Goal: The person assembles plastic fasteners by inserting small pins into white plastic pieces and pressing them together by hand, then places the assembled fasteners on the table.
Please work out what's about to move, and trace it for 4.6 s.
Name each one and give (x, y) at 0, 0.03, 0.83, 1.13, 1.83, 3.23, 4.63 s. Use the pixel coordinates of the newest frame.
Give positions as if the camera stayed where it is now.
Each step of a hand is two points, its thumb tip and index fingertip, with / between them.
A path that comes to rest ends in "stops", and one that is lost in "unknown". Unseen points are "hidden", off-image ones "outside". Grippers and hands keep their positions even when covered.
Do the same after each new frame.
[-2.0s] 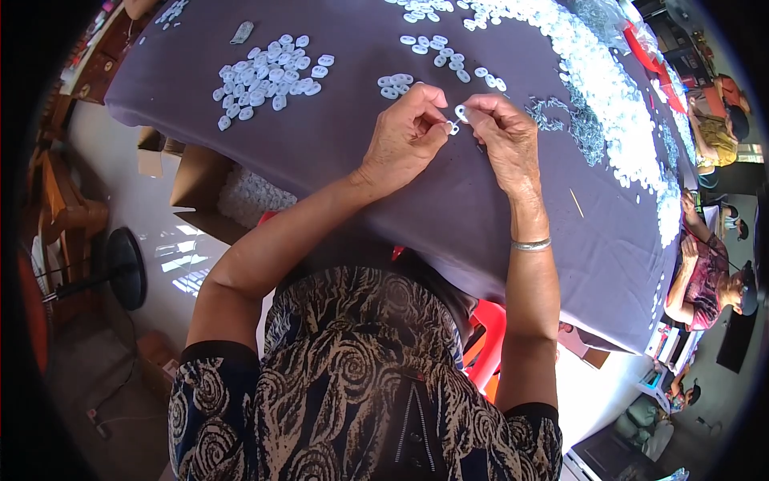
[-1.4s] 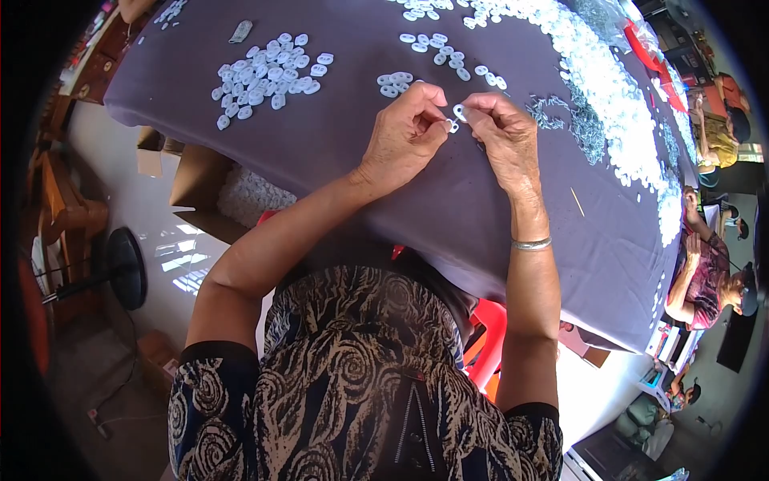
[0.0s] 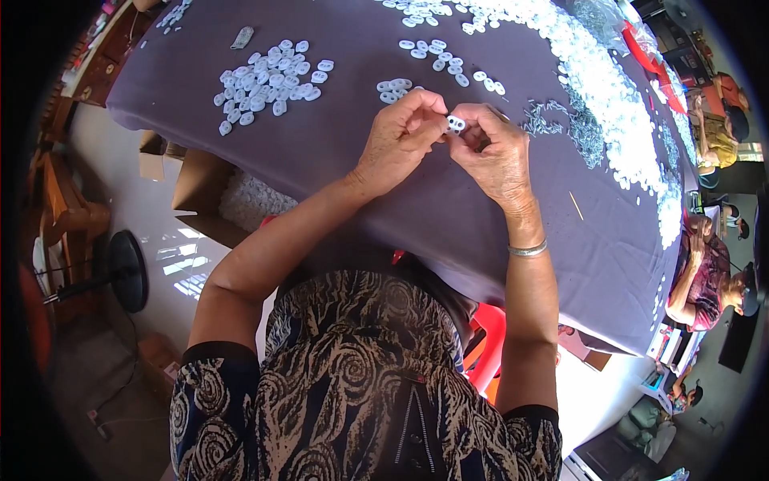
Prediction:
left hand: (445, 123)/(446, 112) (445, 122)/(446, 110) (445, 127)/(450, 109) (441, 120)/(449, 109) (453, 129)/(459, 133) (458, 122)/(464, 133) (442, 117)/(450, 117)
right hand: (454, 134)/(457, 118) (455, 134)/(458, 117) (438, 144)/(456, 132) (435, 140)/(455, 134) (416, 160)/(418, 147) (426, 157)/(427, 147) (452, 127)/(459, 128)

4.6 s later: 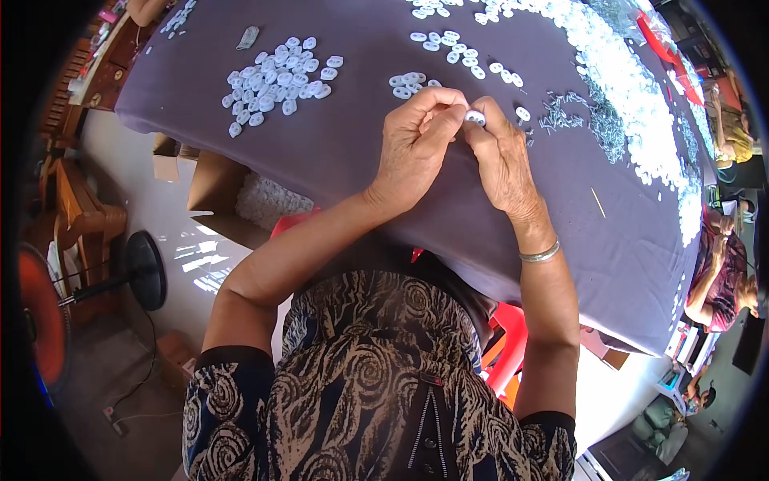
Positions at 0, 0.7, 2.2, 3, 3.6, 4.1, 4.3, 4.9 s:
left hand: (458, 111)/(466, 111) (468, 114)/(467, 109) (460, 112)/(461, 109) (461, 106)/(464, 102) (329, 57)/(329, 56) (400, 87)/(405, 83) (407, 93)/(410, 76) (419, 85)/(420, 64)
right hand: (469, 122)/(476, 122) (474, 128)/(476, 118) (442, 142)/(462, 131) (450, 133)/(471, 103) (527, 95)/(531, 96) (450, 123)/(448, 107) (443, 131)/(441, 119) (525, 88)/(528, 84)

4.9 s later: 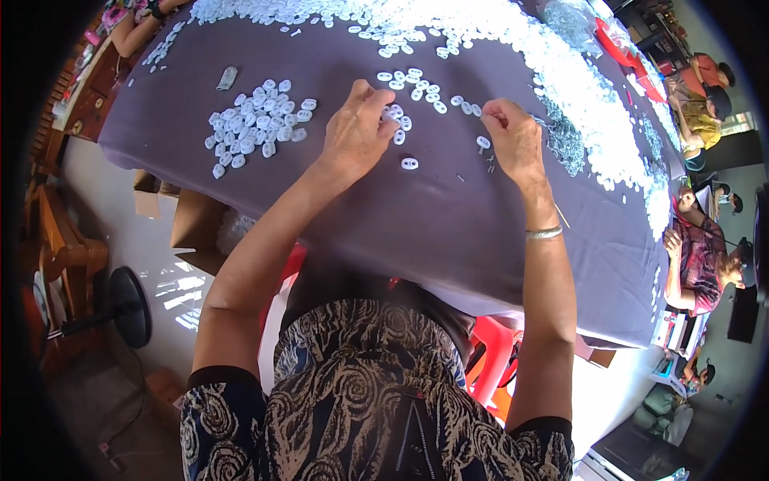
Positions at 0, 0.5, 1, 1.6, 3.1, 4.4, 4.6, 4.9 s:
handful of white plastic pieces: hidden hidden hidden hidden (457, 45) (439, 103) (440, 104) (424, 111)
left hand: (388, 122)/(389, 102) (370, 145)/(371, 128) (369, 149)/(370, 131) (368, 155)/(371, 133) (375, 169)/(377, 142) (376, 152)/(375, 136) stops
right hand: (487, 117)/(489, 112) (447, 114)/(452, 108) (493, 146)/(496, 136) (474, 134)/(480, 127) (439, 42)/(454, 21) (477, 105)/(479, 94) (471, 114)/(471, 102) (440, 112)/(439, 97)

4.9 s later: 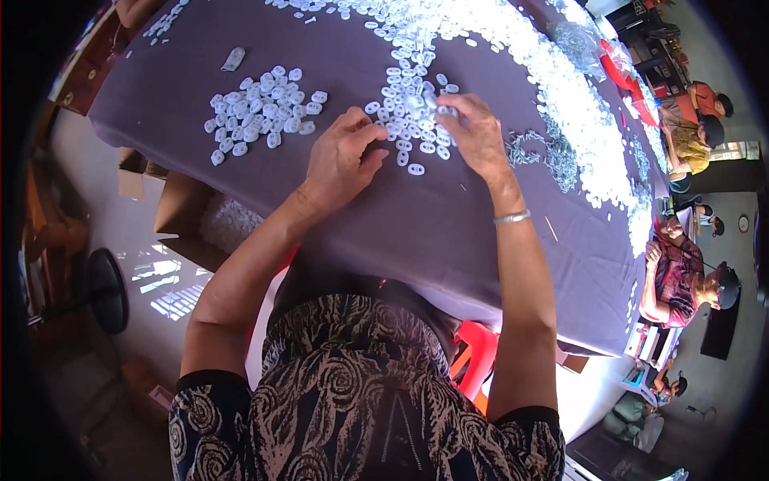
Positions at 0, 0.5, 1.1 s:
handful of white plastic pieces: (428, 115) (437, 128) (437, 128)
left hand: (379, 155)/(382, 138) (382, 151)/(388, 131) (393, 148)/(405, 133)
right hand: (444, 118)/(444, 103) (474, 153)/(474, 138) (468, 136)/(467, 129)

